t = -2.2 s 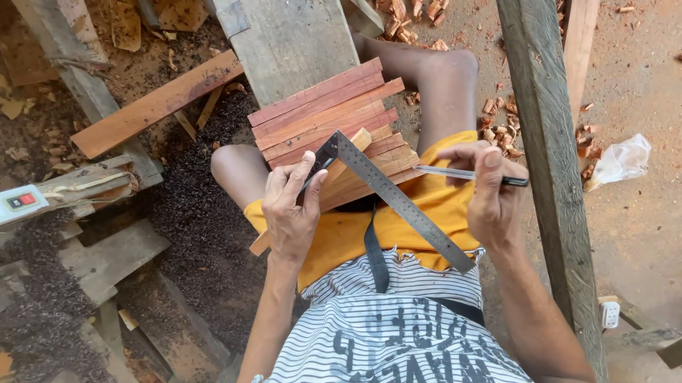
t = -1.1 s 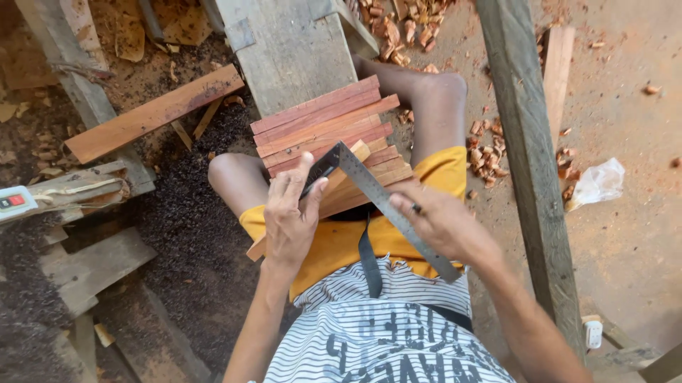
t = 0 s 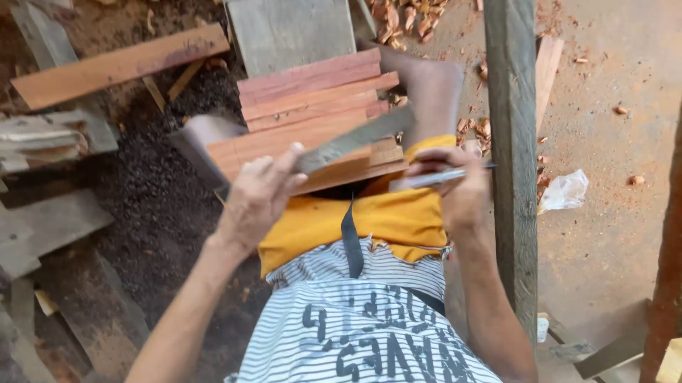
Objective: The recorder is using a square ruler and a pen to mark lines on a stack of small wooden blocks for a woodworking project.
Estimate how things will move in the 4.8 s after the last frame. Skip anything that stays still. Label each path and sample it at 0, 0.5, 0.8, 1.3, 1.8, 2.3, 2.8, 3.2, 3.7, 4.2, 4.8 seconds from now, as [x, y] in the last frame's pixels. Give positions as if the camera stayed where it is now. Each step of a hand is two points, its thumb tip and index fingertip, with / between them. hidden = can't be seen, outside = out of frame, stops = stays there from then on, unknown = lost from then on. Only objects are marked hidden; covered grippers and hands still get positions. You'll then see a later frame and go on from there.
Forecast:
metal try square with black handle: [309, 162] [289, 158] [289, 161] [291, 159] [292, 158] [318, 190] [392, 90] [367, 113] [371, 114] [368, 115] [367, 119]
white pen with black cap: [439, 177] [444, 177] [434, 178] [425, 177] [416, 176] [395, 195] [442, 178] [439, 173] [462, 165] [394, 86] [438, 153]
reddish-brown wooden block: [290, 154] [301, 139] [300, 142] [298, 140] [300, 138] [298, 143] [309, 123] [313, 119] [314, 119] [313, 118] [307, 126]
left hand: [304, 181]/[302, 148] [282, 175]/[278, 155] [281, 176]/[277, 156] [283, 175]/[281, 156] [283, 175]/[281, 154] [333, 198]/[331, 178] [317, 157]/[279, 101] [315, 90]/[306, 67] stops
right hand: [476, 144]/[422, 158] [431, 161]/[420, 153] [420, 165]/[413, 153] [412, 166]/[407, 155] [402, 166]/[399, 153] [390, 188]/[386, 166] [423, 163]/[424, 150] [417, 164]/[422, 144] [452, 143]/[449, 123] [375, 74]/[374, 68] [414, 133]/[415, 141]

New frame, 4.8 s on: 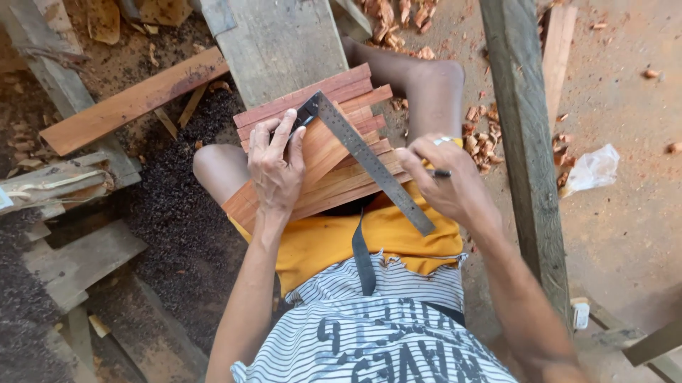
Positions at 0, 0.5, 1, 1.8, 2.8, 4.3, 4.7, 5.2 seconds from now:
metal try square with black handle: [357, 147] [500, 123] [484, 181] [527, 158] [596, 106] [346, 108] [354, 106] [355, 105]
white pen with black cap: [433, 172] [446, 211] [459, 245] [547, 222] [615, 210] [407, 187] [407, 184] [406, 181]
reddish-brown wooden block: [298, 165] [320, 181] hidden hidden hidden hidden hidden hidden
light orange wooden block: [343, 198] [343, 198] [349, 192] [359, 181] [359, 175] [334, 148] [331, 140] [330, 137]
left hand: [300, 131]/[290, 110] [388, 197]/[369, 160] unknown
right hand: [404, 158]/[409, 163] [476, 150]/[451, 138] [467, 224]/[457, 225] [540, 194]/[530, 196] [589, 162]/[569, 165] [378, 169]/[378, 172] [383, 161]/[377, 168] [384, 158]/[375, 166]

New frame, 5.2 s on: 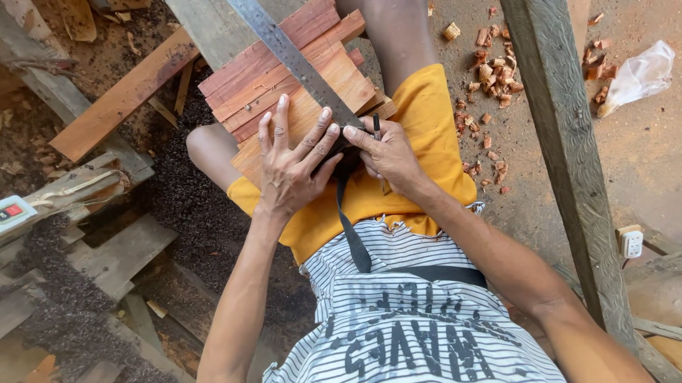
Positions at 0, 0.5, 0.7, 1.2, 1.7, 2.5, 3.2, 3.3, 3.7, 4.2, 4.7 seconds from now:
metal try square with black handle: [309, 78] [309, 78] [308, 78] [298, 73] [297, 70] [375, 55] [280, 79] [276, 79] [276, 69] stops
white pen with black cap: [378, 149] [379, 149] [379, 149] [425, 131] [351, 90] [443, 114] [370, 128] [365, 126] [364, 132] stops
left hand: [338, 156]/[335, 126] [339, 155]/[334, 125] [339, 155]/[335, 125] [335, 157]/[331, 129] [335, 162]/[334, 133] [317, 167]/[282, 105] [328, 162]/[291, 110] [334, 168]/[304, 116] [318, 158]/[313, 120] stops
right hand: [350, 129]/[344, 138] [351, 128]/[344, 137] [351, 128]/[343, 135] [417, 96]/[390, 97] [335, 87]/[333, 83] [408, 115]/[404, 115] [341, 134]/[336, 134] [335, 131]/[330, 130] stops

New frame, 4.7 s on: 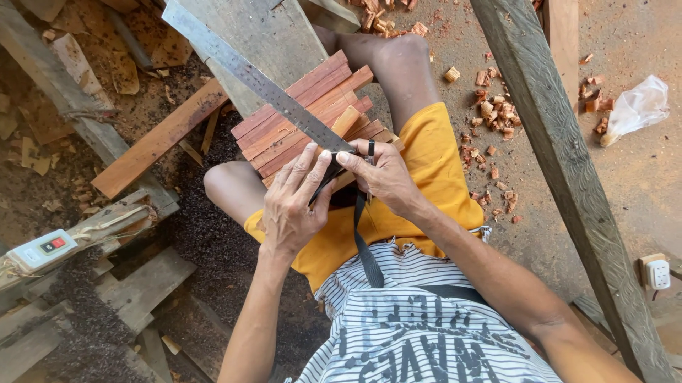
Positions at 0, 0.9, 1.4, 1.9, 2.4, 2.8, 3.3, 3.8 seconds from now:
metal try square with black handle: [288, 106] [286, 104] [287, 110] [286, 105] [285, 106] [285, 101] [308, 124] [311, 114]
white pen with black cap: [370, 162] [371, 127] [370, 142] [388, 128] [378, 135] [406, 150] [392, 164] [385, 151]
left hand: [332, 182]/[325, 150] [330, 185]/[327, 152] [331, 186]/[326, 154] [332, 183]/[326, 152] [330, 185]/[327, 152] [330, 183]/[327, 151] [335, 198]/[316, 159] [354, 187]/[342, 148]
right hand: [345, 156]/[337, 158] [355, 138]/[346, 119] [362, 130]/[354, 110] [375, 128]/[369, 113] [365, 136]/[356, 118] [375, 142]/[376, 145] [372, 171]/[368, 167] [365, 161]/[364, 162]

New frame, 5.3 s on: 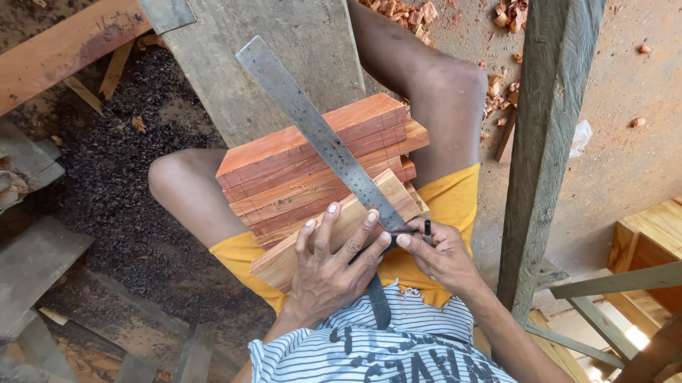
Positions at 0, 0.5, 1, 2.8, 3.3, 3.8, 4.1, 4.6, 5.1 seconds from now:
metal try square with black handle: [343, 163] [343, 166] [352, 180] [354, 198] [332, 210] [431, 204] [493, 212] [467, 204] [329, 182]
white pen with black cap: [427, 232] [427, 233] [474, 252] hidden hidden hidden hidden [495, 262] [394, 222]
light orange wooden block: [336, 231] [335, 236] [344, 269] hidden hidden outside hidden outside hidden
right hand: [403, 238]/[397, 238] [404, 239]/[395, 239] [495, 239]/[440, 214] [394, 196]/[394, 189] [362, 252]/[371, 252] [443, 267]/[438, 261] [489, 268]/[483, 272] [468, 259]/[462, 260] [373, 230]/[368, 229]

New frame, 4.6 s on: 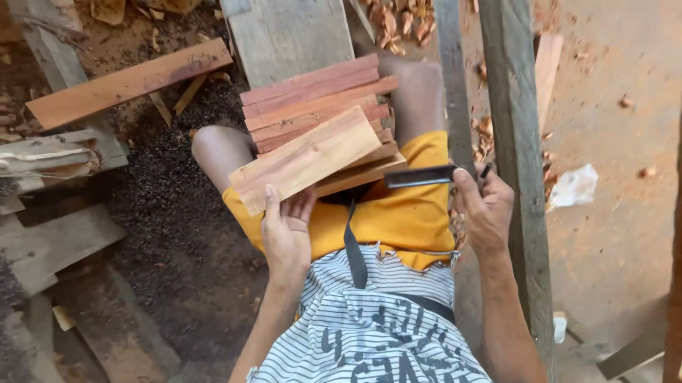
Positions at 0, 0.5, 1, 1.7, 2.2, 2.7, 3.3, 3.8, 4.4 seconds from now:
metal try square with black handle: [458, 122] [351, 109] [350, 87] [352, 86] [355, 92] [358, 103] [412, 174] [343, 121] [348, 102]
white pen with black cap: [483, 174] [400, 152] [401, 142] [447, 138] [404, 110] [401, 146] [458, 175] [412, 143] [403, 86]
light orange wooden block: [307, 160] [450, 114] [507, 61] [457, 71] [410, 106] [376, 140] [294, 68] [244, 35] [298, 92]
left hand: [266, 191]/[286, 181] [375, 184]/[363, 132] [361, 168]/[373, 135] [363, 168]/[373, 139] [362, 173]/[373, 143] [366, 186]/[372, 141] [313, 158]/[310, 133] [296, 130]/[292, 116] [319, 122]/[305, 106]
right hand: [460, 172]/[456, 178] [383, 155]/[378, 158] [379, 143]/[376, 148] [460, 122]/[430, 121] [397, 103]/[387, 105] [387, 144]/[388, 147] [432, 176]/[438, 153] [391, 149]/[410, 147] [393, 76]/[389, 79]

